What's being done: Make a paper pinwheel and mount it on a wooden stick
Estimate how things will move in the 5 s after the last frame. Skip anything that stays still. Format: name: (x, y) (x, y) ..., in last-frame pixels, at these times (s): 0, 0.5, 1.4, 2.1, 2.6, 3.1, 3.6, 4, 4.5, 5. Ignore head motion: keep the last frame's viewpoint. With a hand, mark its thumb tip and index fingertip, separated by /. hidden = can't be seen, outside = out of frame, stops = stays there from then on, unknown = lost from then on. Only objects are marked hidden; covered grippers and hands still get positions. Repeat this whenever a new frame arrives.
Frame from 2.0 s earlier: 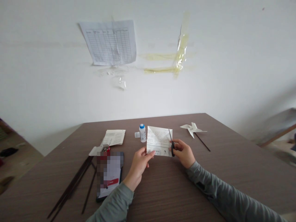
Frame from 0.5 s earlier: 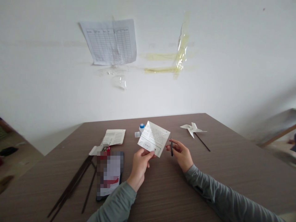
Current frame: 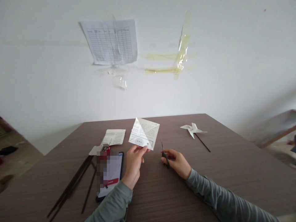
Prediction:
black-handled scissors: (164, 154) (160, 161) (159, 162) (158, 162) (158, 162) (158, 162) (159, 162) (158, 160) stops
right hand: (159, 159)/(159, 154) (154, 169)/(155, 164) (153, 171)/(154, 167) (153, 170)/(155, 166) (153, 171)/(153, 166) (152, 170)/(154, 166) (152, 172)/(154, 166) (152, 170)/(154, 164) stops

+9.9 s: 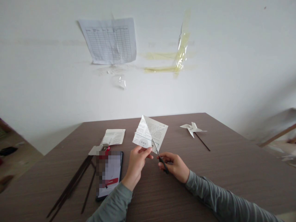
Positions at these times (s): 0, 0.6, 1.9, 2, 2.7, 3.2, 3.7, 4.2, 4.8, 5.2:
creased square of printed paper: (150, 134) (150, 134) (151, 134) (151, 134) (151, 139) (158, 146) (159, 142) (159, 142) (158, 141) (156, 141)
black-handled scissors: (159, 156) (159, 155) (159, 155) (159, 155) (172, 146) stops
right hand: (152, 165)/(156, 162) (152, 163)/(155, 160) (152, 165)/(155, 161) (152, 166)/(155, 162) (166, 146)/(167, 141) (166, 148)/(168, 144) (166, 147)/(169, 143) stops

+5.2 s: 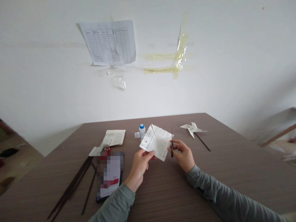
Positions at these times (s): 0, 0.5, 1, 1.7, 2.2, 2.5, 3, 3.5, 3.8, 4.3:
creased square of printed paper: (157, 142) (157, 141) (152, 137) (143, 135) (142, 133) stops
black-handled scissors: (172, 144) (172, 145) (170, 148) (164, 156) (161, 160) stops
left hand: (157, 151)/(154, 150) (161, 154)/(157, 153) (156, 151)/(153, 150) (150, 147)/(146, 147) (149, 145)/(144, 147) stops
right hand: (166, 146)/(168, 143) (165, 147)/(168, 142) (165, 149)/(166, 145) (159, 161)/(157, 157) (157, 167)/(157, 165) (157, 169)/(157, 167) stops

